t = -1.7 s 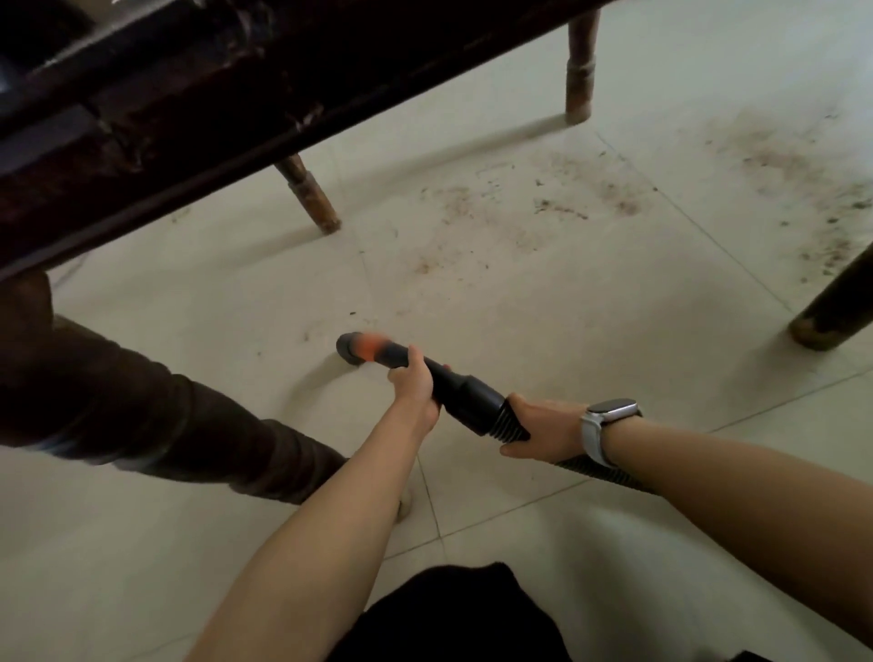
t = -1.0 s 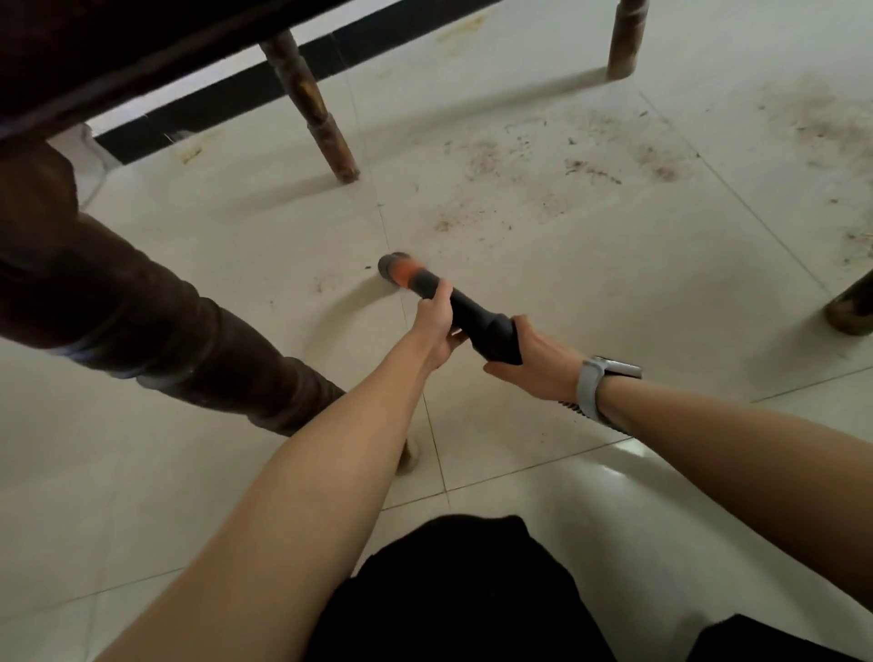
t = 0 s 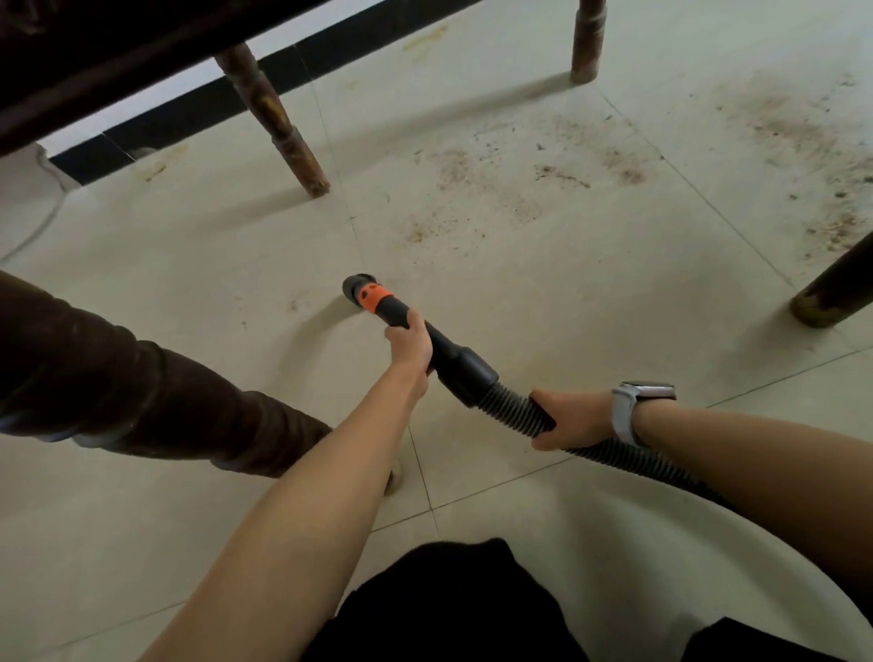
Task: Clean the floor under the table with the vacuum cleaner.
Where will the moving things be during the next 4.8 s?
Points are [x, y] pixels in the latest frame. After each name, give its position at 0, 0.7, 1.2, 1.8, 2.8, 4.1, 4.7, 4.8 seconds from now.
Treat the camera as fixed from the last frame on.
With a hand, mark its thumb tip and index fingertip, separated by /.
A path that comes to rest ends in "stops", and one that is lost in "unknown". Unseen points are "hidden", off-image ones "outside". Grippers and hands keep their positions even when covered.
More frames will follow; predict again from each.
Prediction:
black vacuum hose handle with orange collar and round brush: [393, 311] [545, 368] [651, 390] [697, 405] [707, 400] [726, 398] [717, 429] [719, 404]
left hand: [416, 313]/[405, 327] [603, 398]/[605, 400] [473, 430]/[467, 403] [500, 471]/[523, 446] [524, 449]/[556, 427] [534, 443]/[566, 419] [506, 452]/[536, 424] [506, 450]/[538, 424]
right hand: [531, 442]/[533, 420] [519, 369]/[536, 377] [670, 413]/[669, 398] [720, 422]/[721, 413] [731, 422]/[732, 411] [751, 420]/[751, 411] [744, 445]/[744, 433] [743, 423]/[743, 412]

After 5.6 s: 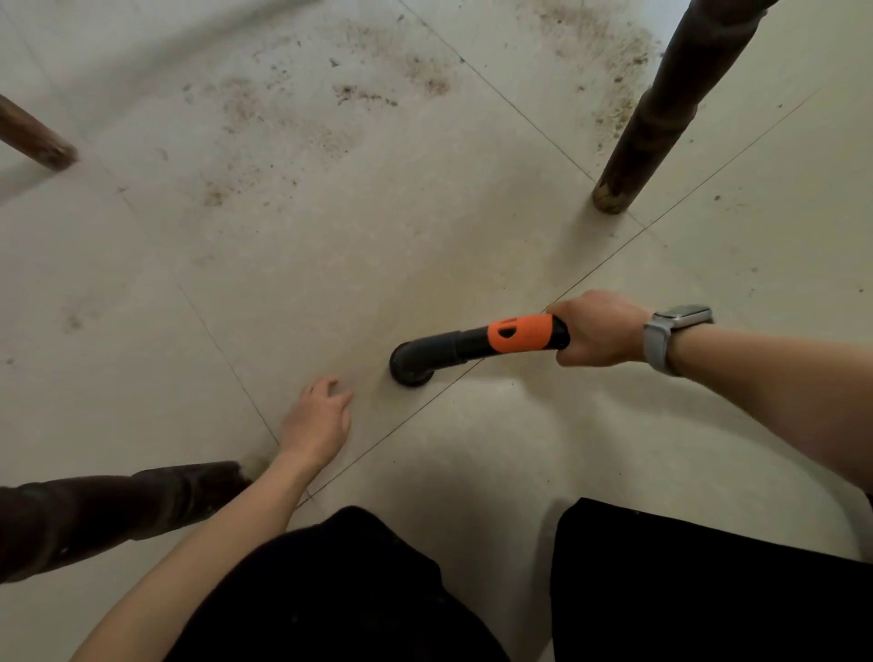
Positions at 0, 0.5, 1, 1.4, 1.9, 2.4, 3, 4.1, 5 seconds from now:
black vacuum hose handle with orange collar and round brush: [536, 332] [659, 278] [609, 339] [572, 346] [632, 324] [678, 327] [677, 329] [563, 394] [512, 361]
left hand: [348, 400]/[350, 390] [383, 401]/[386, 378] [415, 448]/[427, 428] [408, 458]/[436, 417] [416, 444]/[439, 412] [470, 425]/[493, 401] [490, 409]/[512, 374] [373, 453]/[392, 416] [354, 423]/[352, 382]
right hand: [557, 348]/[552, 336] [678, 300]/[679, 290] [631, 351]/[630, 338] [545, 365]/[556, 333] [607, 338]/[610, 321] [656, 342]/[661, 329] [653, 343]/[658, 327] [545, 396]/[542, 383] [498, 359]/[500, 342]

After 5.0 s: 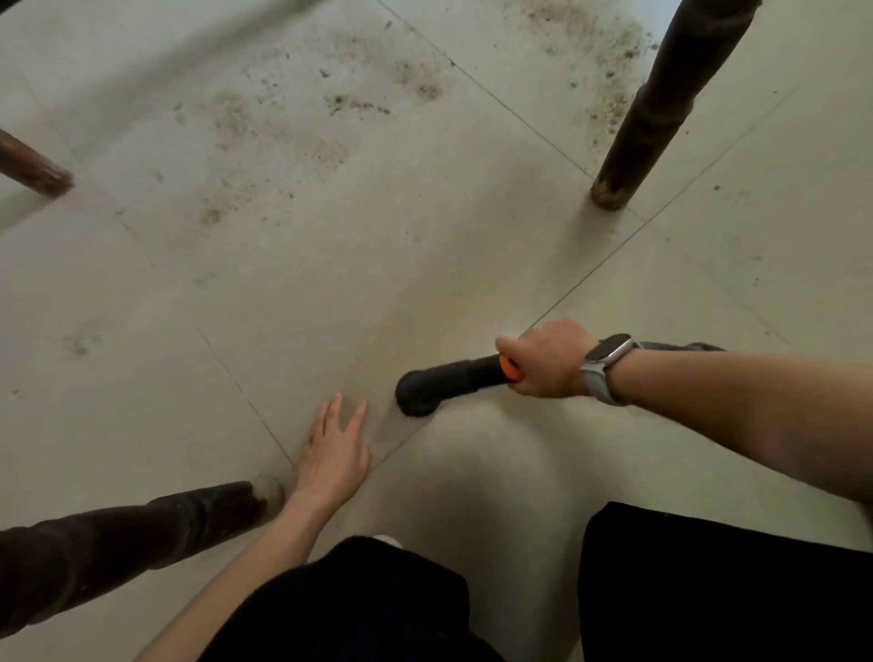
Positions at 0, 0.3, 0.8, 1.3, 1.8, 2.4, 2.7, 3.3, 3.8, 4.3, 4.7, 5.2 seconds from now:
black vacuum hose handle with orange collar and round brush: [521, 366] [624, 275] [670, 284] [713, 269] hidden hidden hidden hidden outside [773, 32] [704, 41] [723, 61]
left hand: [365, 436]/[360, 393] [398, 401]/[398, 362] [473, 365]/[468, 333] [686, 290]/[673, 305] unknown
right hand: [507, 364]/[508, 346] [606, 283]/[614, 272] [640, 302]/[647, 279] [764, 320]/[780, 305] unknown

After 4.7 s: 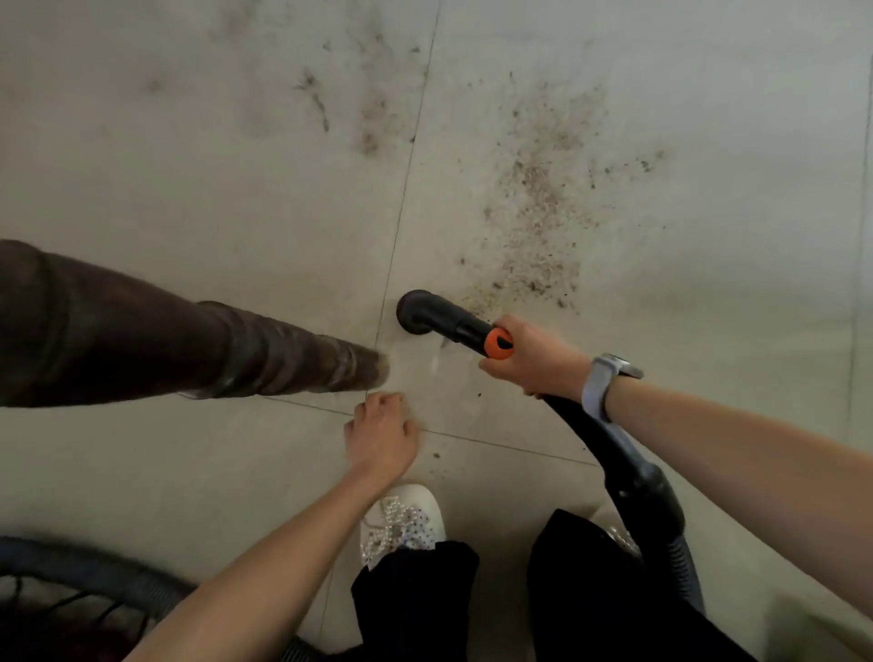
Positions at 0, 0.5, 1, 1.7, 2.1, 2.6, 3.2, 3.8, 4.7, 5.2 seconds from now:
black vacuum hose handle with orange collar and round brush: [513, 351] [514, 382] [560, 472] [526, 545] [537, 540] [467, 593] [442, 561] [400, 616] [381, 521] [467, 493]
left hand: [405, 418]/[398, 394] [366, 446]/[348, 416] [372, 471]/[360, 431] [321, 519]/[314, 468] [361, 531]/[339, 481] [313, 561]/[307, 509] [293, 597]/[293, 549] [281, 600]/[272, 548] [296, 570]/[282, 519] [354, 542]/[354, 491]
right hand: [477, 359]/[485, 340] [491, 392]/[486, 368] [533, 476]/[527, 436] [501, 550]/[492, 501] [506, 535]/[508, 490] [442, 599]/[432, 555] [417, 565]/[411, 523] [376, 621]/[369, 587] [358, 534]/[361, 497] [436, 500]/[450, 467]

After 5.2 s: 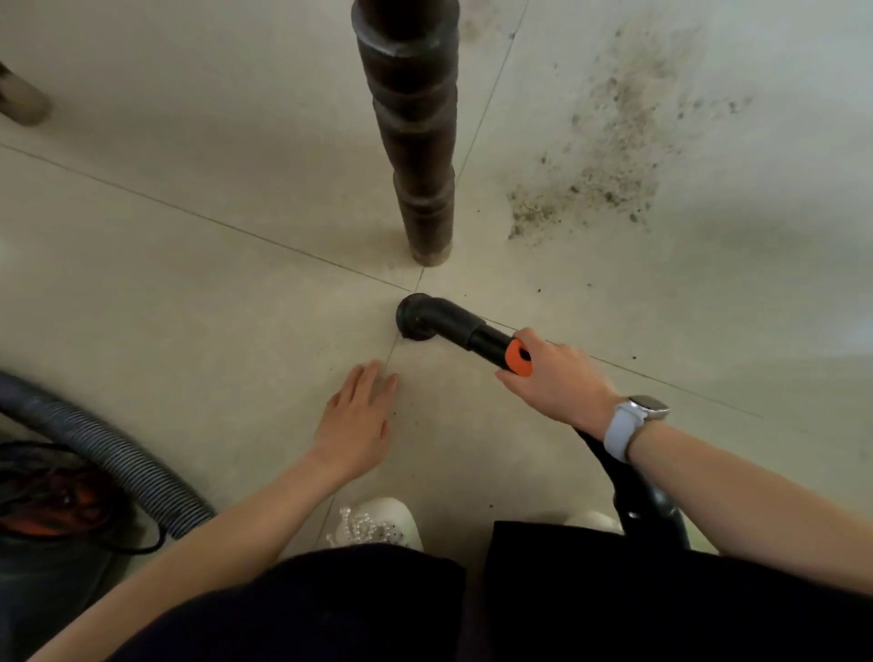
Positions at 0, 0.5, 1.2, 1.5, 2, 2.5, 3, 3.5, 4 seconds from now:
black vacuum hose handle with orange collar and round brush: [531, 363] [600, 400] [634, 408] [627, 420] [635, 431] [642, 434] [611, 434] [554, 391] [631, 395]
left hand: [386, 415]/[393, 366] [444, 385]/[452, 340] [430, 402]/[443, 368] [444, 400]/[464, 367] [457, 376]/[477, 342] [452, 376]/[474, 348] [444, 385]/[469, 353] [420, 363]/[430, 324] [447, 364]/[450, 320]
right hand: [499, 364]/[513, 340] [562, 407]/[567, 367] [594, 405]/[615, 404] [589, 415]/[608, 414] [596, 428]/[617, 426] [600, 428]/[620, 427] [572, 435]/[595, 431] [524, 392]/[549, 383] [598, 389]/[621, 391]

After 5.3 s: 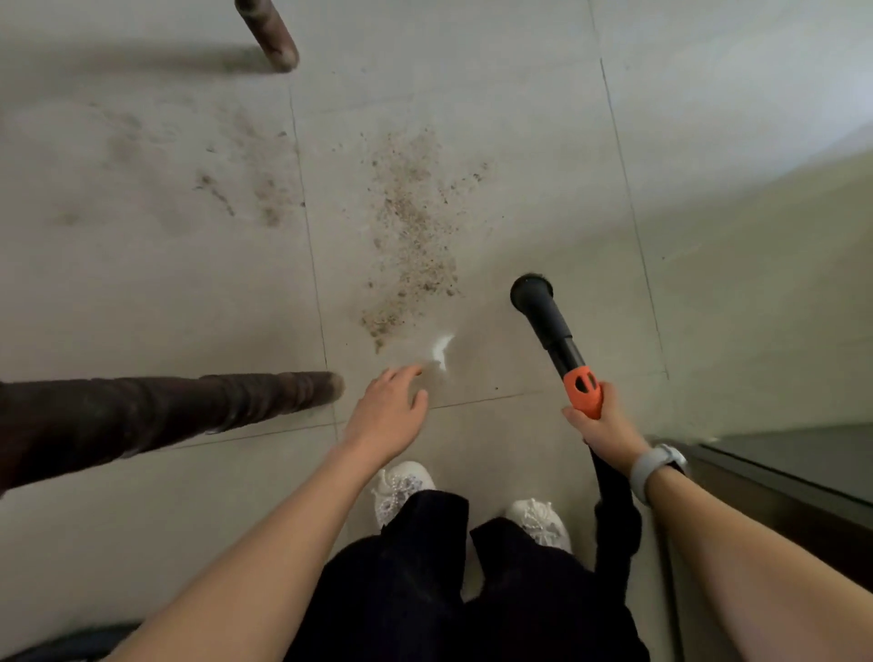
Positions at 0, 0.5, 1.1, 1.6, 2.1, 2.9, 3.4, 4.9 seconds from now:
black vacuum hose handle with orange collar and round brush: [588, 403] [677, 379] [642, 176] [624, 80] [453, 337] [400, 354] [423, 360] [380, 420]
left hand: [421, 385]/[419, 361] [480, 430]/[467, 378] [640, 404]/[531, 354] [594, 283]/[547, 292] [422, 439]/[404, 430] [405, 409]/[389, 407] [428, 410]/[412, 407] [388, 438]/[385, 445]
right hand: [566, 412]/[581, 396] [629, 372]/[663, 340] [608, 143]/[616, 151] [583, 52]/[589, 82] [433, 335]/[438, 348] [390, 318]/[395, 328] [411, 327]/[414, 336] [362, 377]/[371, 392]

